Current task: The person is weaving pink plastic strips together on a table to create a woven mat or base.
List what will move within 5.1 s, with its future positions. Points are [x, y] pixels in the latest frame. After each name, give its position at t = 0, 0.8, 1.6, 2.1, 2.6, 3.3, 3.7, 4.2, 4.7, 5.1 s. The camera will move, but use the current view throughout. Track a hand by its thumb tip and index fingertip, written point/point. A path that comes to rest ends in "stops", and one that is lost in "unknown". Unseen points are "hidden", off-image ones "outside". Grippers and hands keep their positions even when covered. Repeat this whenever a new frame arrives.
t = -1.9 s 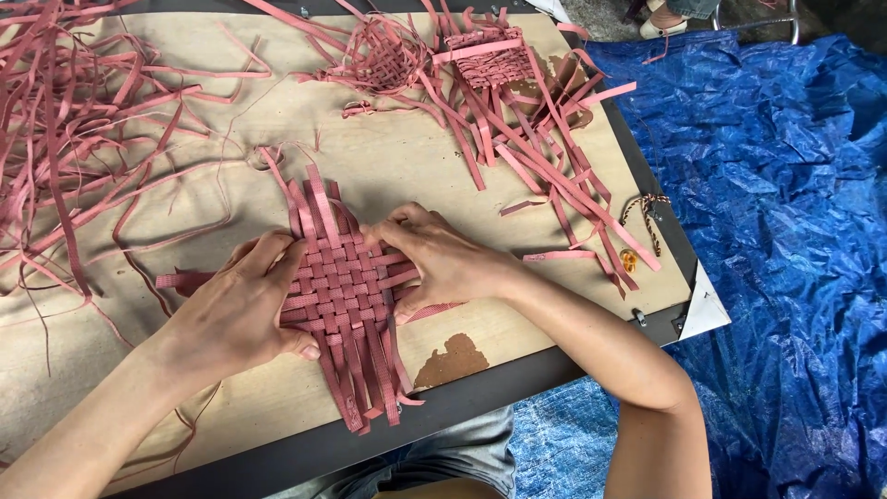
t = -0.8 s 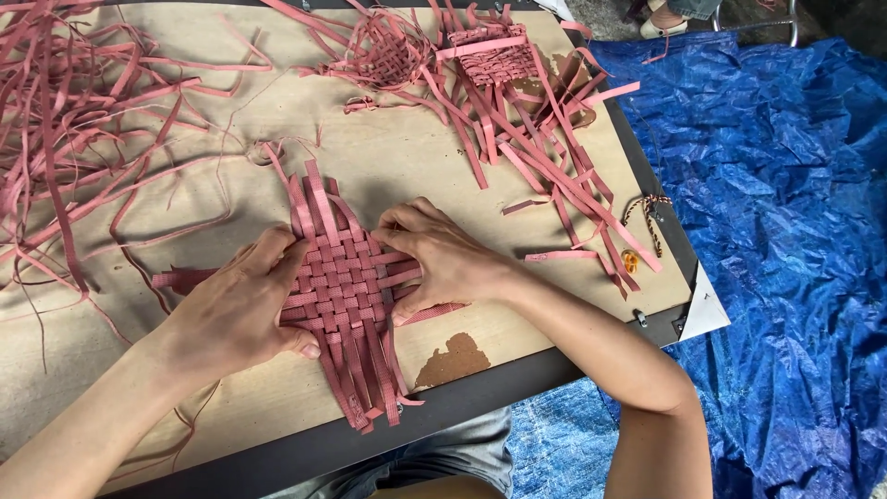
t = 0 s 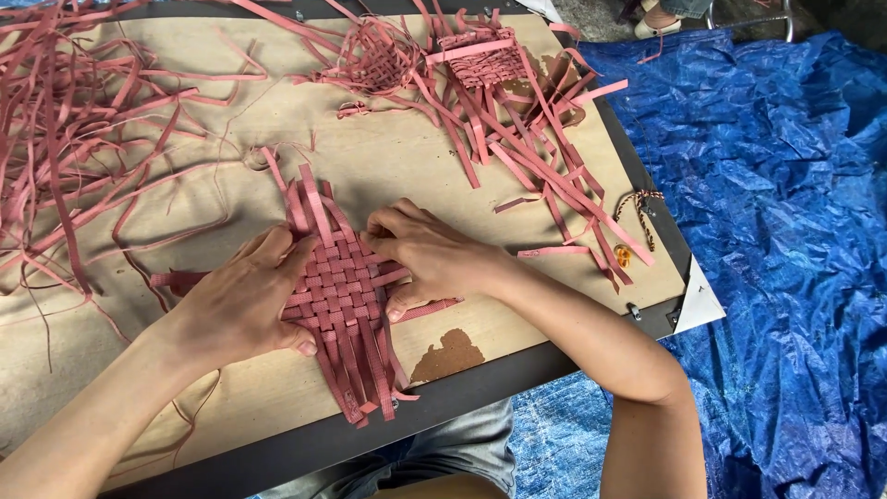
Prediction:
right hand: [393, 323]/[377, 259] [396, 312]/[375, 255] [388, 317]/[366, 257] [389, 322]/[326, 229] [398, 319]/[357, 253] [390, 323]/[341, 238] [391, 318]/[344, 256] [388, 323]/[339, 251] [392, 326]/[387, 318] [384, 324]/[386, 320]

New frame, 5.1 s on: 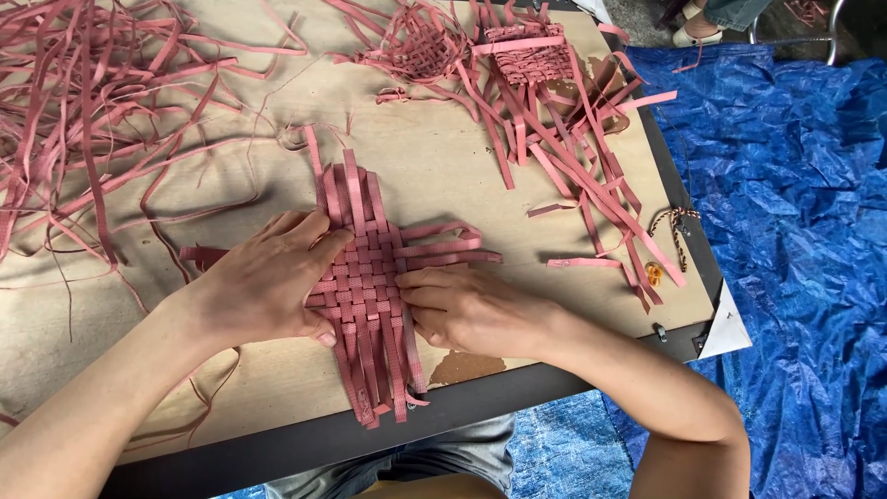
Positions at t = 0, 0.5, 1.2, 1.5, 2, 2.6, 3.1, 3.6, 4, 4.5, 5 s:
left hand: [325, 351]/[338, 241] [312, 331]/[314, 270] [316, 339]/[301, 319] [314, 336]/[302, 323] [318, 338]/[309, 329] [318, 334]/[312, 324] [315, 336]/[308, 325] [312, 334]/[301, 316] [314, 333]/[304, 303] [314, 335]/[305, 304] [316, 334]/[311, 297]
right hand: [412, 323]/[413, 318] [414, 315]/[419, 315] [411, 320]/[409, 318] [402, 317]/[409, 316] [393, 323]/[399, 315] [411, 316]/[413, 311] [418, 305]/[421, 314] [418, 304]/[414, 302] [423, 308]/[422, 291] stops

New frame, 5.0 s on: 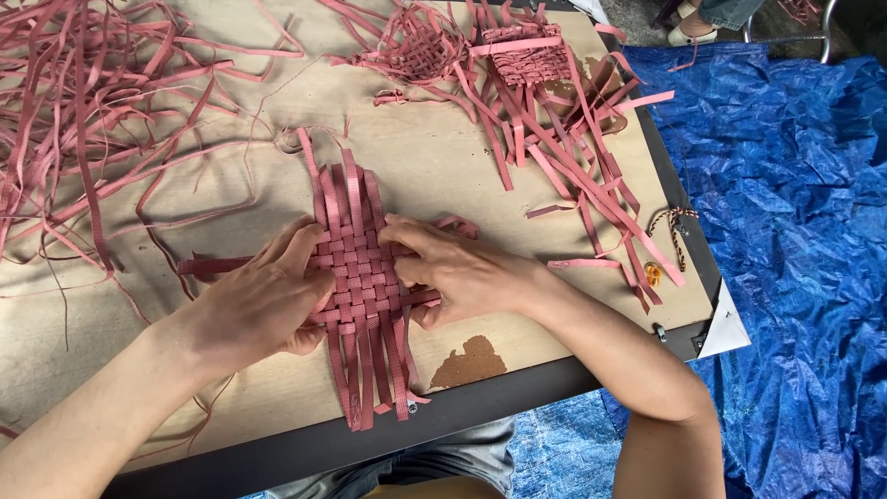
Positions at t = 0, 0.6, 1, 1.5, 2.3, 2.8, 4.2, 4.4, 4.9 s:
pink woven strip mat: [355, 274] [352, 279] [351, 280] [350, 278] [366, 274] [369, 267] [391, 258] [397, 247] [384, 164]
left hand: [313, 338]/[308, 300] [318, 341]/[314, 262] [306, 333]/[304, 242] [314, 338]/[307, 243] [316, 325]/[320, 238] [322, 325]/[321, 241] [306, 306]/[298, 310] [303, 304]/[320, 286] [170, 168]/[309, 140]
right hand: [417, 315]/[415, 289] [419, 325]/[415, 294] [416, 325]/[410, 291] [418, 321]/[404, 285] [409, 210]/[405, 195] [350, 233]/[342, 216] [376, 204]/[374, 192] [391, 185]/[387, 175] [433, 88]/[463, 79]

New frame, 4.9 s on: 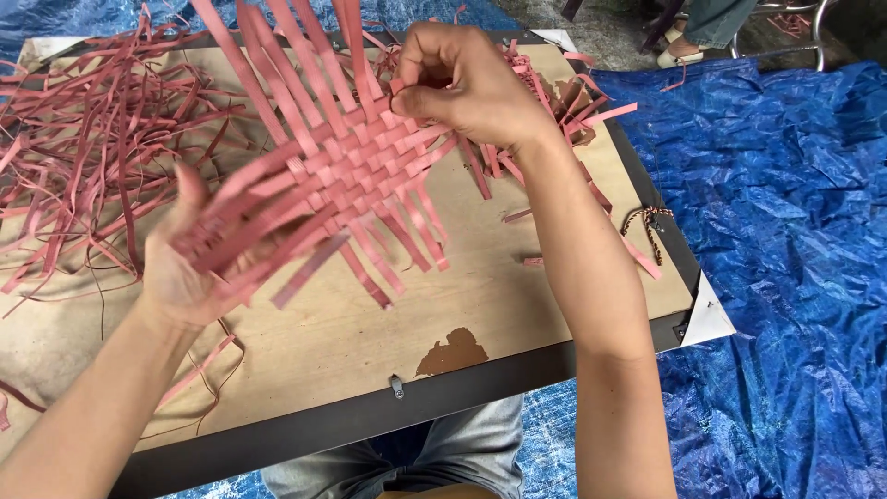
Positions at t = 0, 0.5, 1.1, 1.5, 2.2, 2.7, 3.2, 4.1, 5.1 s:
pink woven strip mat: [353, 164] [330, 147] [362, 255] stops
left hand: [184, 165]/[293, 148] [73, 195]/[259, 167] [316, 266]/[319, 264] [298, 247]/[276, 249] [393, 313]/[406, 261] [391, 306]/[405, 258] [384, 307]/[412, 259] [384, 304]/[419, 272] [383, 307]/[412, 261]
right hand: [392, 103]/[412, 93] [398, 136]/[415, 131] [414, 255]/[417, 246] [415, 262]/[427, 253] [417, 255]/[420, 256] [421, 252]/[425, 258] [419, 253]/[419, 249] [387, 207]/[373, 205] [419, 244]/[408, 241]

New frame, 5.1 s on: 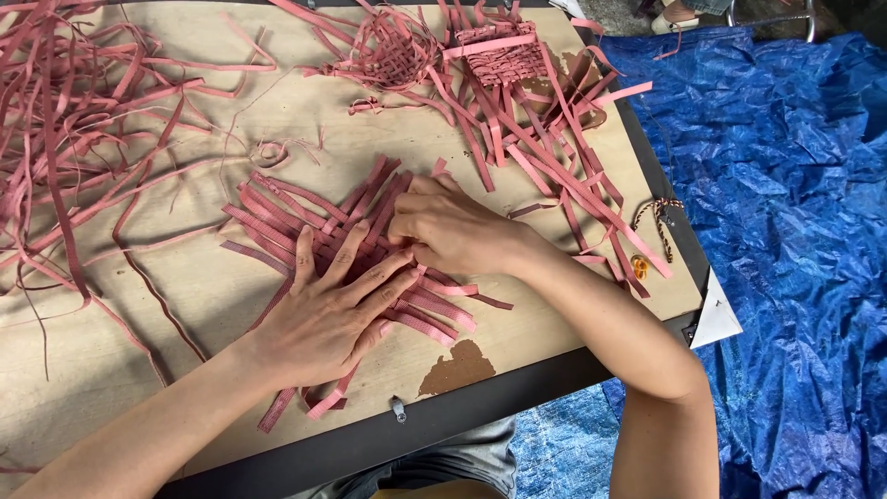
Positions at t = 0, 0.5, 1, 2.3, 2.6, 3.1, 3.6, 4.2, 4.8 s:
right hand: [419, 250]/[406, 247] [431, 271]/[419, 264] [423, 274]/[406, 260] [426, 266]/[425, 267] [434, 275]/[423, 270] [429, 269]/[415, 258] [455, 288]/[456, 289] [497, 292]/[454, 288] [466, 276]/[471, 275]

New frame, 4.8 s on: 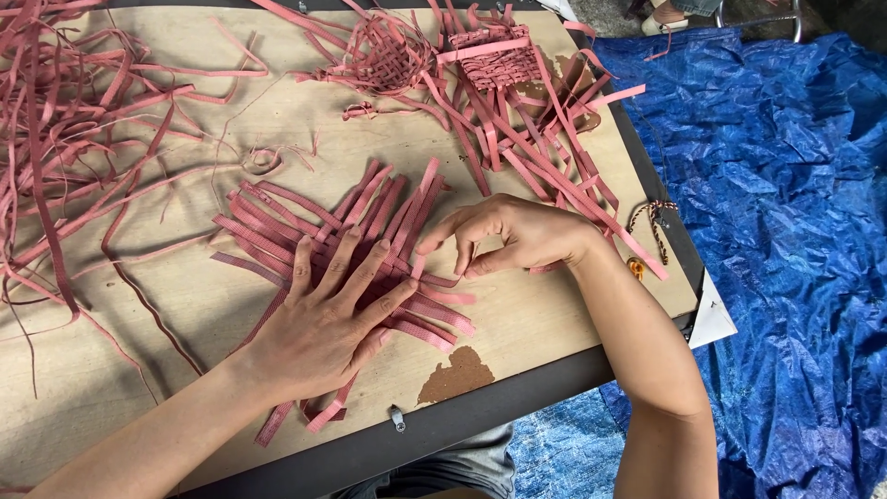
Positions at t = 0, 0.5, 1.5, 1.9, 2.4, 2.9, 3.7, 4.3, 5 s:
left hand: [390, 338]/[416, 284] [390, 335]/[415, 282] [395, 335]/[415, 284] [395, 336]/[416, 280] [397, 338]/[424, 277] [396, 337]/[419, 282] [393, 334]/[412, 277] [390, 334]/[402, 272] [371, 308]/[389, 268]
right hand: [464, 280]/[469, 279] [449, 283]/[442, 292] [430, 255]/[394, 282] [443, 294]/[416, 293] [415, 279]/[414, 286] [414, 262]/[407, 264] [411, 258]/[406, 263] [418, 277]/[418, 270] [428, 272]/[420, 282]

